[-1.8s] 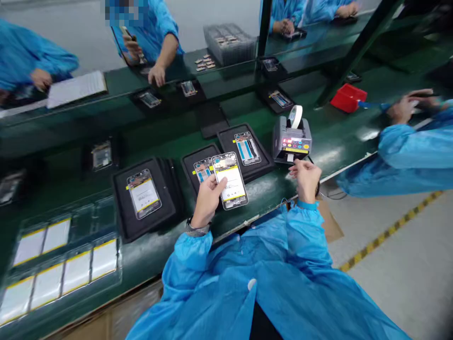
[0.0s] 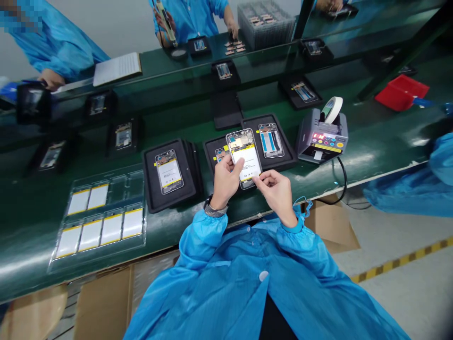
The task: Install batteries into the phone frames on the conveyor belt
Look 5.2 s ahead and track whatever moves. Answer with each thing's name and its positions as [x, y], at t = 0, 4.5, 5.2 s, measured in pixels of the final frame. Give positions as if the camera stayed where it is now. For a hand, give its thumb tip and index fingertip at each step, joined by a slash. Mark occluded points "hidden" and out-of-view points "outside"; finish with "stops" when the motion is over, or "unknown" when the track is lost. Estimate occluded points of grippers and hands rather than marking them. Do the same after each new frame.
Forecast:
phone frame with battery: [244, 158] [183, 118] [183, 118]
phone frame: hidden [272, 96] [255, 105]
white battery with yellow edges: [132, 223] [68, 224] [7, 222]
left hand: [248, 157]/[244, 155] [96, 228]/[101, 234] [121, 194]/[134, 189]
right hand: [252, 177]/[258, 182] [272, 102]/[284, 94] unknown

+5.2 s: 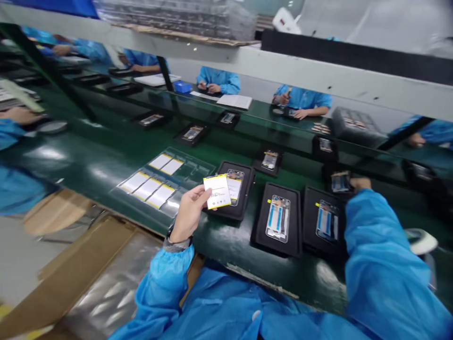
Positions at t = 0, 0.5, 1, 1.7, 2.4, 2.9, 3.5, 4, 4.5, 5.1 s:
phone frame: [334, 185] [320, 189] [303, 219] [311, 233] [305, 234] [302, 236] [290, 226] [300, 233] [307, 230] [308, 229]
white battery with yellow edges: [217, 191] [297, 195] [299, 222] [308, 238] [303, 241] [300, 244] [292, 231] [301, 237] [307, 235] [306, 232]
small piece of white tape: hidden hidden hidden hidden [397, 284] [397, 284] [397, 284] [393, 285] [326, 260] [318, 254]
left hand: [217, 190]/[217, 188] [303, 194]/[291, 185] [297, 218]/[290, 212] [316, 229]/[302, 228] [312, 227]/[304, 227] [311, 228]/[301, 230] [306, 218]/[295, 220] [309, 238]/[299, 226] [315, 240]/[306, 224] [315, 239]/[306, 223]

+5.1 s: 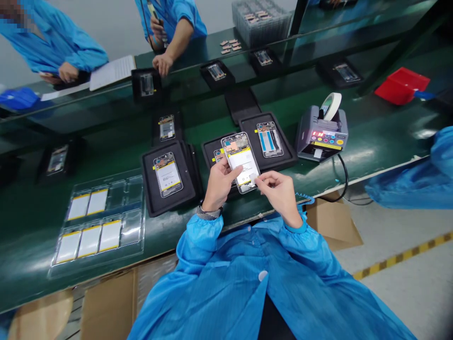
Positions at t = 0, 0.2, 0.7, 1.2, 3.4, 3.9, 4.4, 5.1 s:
phone frame: [241, 162] [240, 163] [242, 163] [238, 162] [194, 113] stops
phone frame: [221, 157] [221, 157] [221, 157] [221, 157] [221, 157] [221, 157] [222, 169] [224, 163]
white battery with yellow edges: [110, 235] [110, 235] [110, 235] [110, 235] [110, 235] [108, 233] [78, 228] [228, 171]
left hand: [247, 167]/[242, 158] [247, 167]/[241, 157] [247, 169]/[241, 159] [243, 169]/[238, 159] [104, 242]/[101, 243] [122, 229]/[111, 240] [77, 225]/[74, 234] [225, 167]/[221, 164]
right hand: [253, 179]/[257, 182] [253, 178]/[257, 182] [251, 182]/[262, 169] [247, 182]/[249, 171] unknown

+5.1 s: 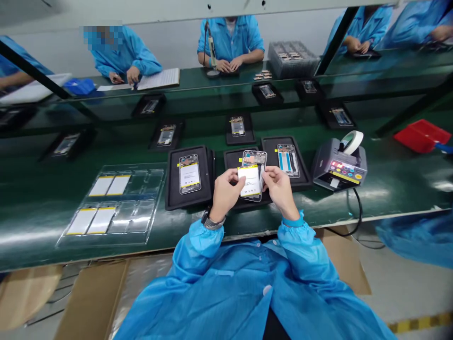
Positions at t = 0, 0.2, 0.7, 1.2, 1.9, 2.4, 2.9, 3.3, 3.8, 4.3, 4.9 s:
phone frame: [254, 174] [253, 178] [256, 182] [255, 183] [258, 184] [258, 183] [258, 182] [258, 183] [260, 183] [261, 185] [260, 187]
white battery with yellow edges: [248, 181] [252, 183] [256, 187] [256, 189] [259, 190] [259, 189] [260, 189] [260, 190] [261, 190] stops
left hand: [246, 178]/[242, 174] [248, 181]/[245, 174] [258, 182]/[252, 178] [257, 171]/[253, 176] [260, 175]/[255, 178] [258, 174]/[255, 178] [256, 174]/[253, 181] [255, 175]/[253, 181] [256, 174]/[255, 181] [261, 176]/[257, 179] [261, 177]/[257, 181]

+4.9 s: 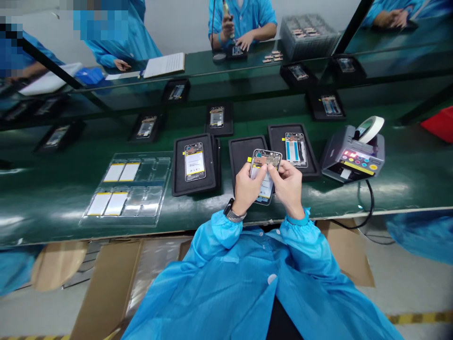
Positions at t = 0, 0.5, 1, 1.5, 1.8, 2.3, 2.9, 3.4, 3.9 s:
phone frame: [264, 176] [256, 162] [255, 162] [255, 162] [255, 162] [255, 162] [252, 158] [254, 158] [250, 159]
white battery with yellow edges: [265, 182] [257, 165] [255, 165] [255, 165] [255, 165] [256, 165] [254, 162] stops
black foam tray: [250, 165] [250, 165] [250, 165] [254, 167] [253, 167] [251, 166] [244, 161] [243, 161] [238, 162]
small piece of white tape: [345, 173] [345, 173] [345, 173] [345, 173] [348, 174] [275, 177] [264, 177] stops
left hand: [266, 166]/[261, 170] [258, 156]/[255, 161] [212, 172]/[212, 174] [244, 163]/[236, 156] [233, 166]/[231, 163] [247, 169]/[235, 162] [248, 169]/[228, 162] [251, 172]/[228, 165] [250, 173]/[226, 166]
right hand: [268, 165]/[268, 165] [281, 158]/[284, 155] [307, 169]/[304, 172] [347, 174]/[343, 178] [346, 171]/[345, 178] [275, 177]/[272, 182] [265, 175]/[263, 181] [265, 176]/[264, 182] [263, 176]/[268, 183]

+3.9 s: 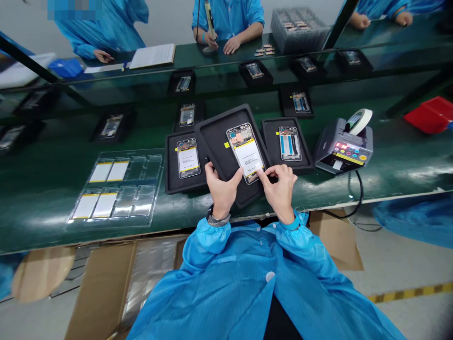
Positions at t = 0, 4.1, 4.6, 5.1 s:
phone frame: [246, 153] [213, 107] stops
phone frame: [301, 102] hidden [245, 114] [257, 147]
white battery with yellow edges: [105, 205] [63, 188] [224, 126] [256, 153]
left hand: [246, 166]/[221, 161] [86, 196]/[73, 200] [224, 127]/[217, 121] [251, 152]/[242, 143]

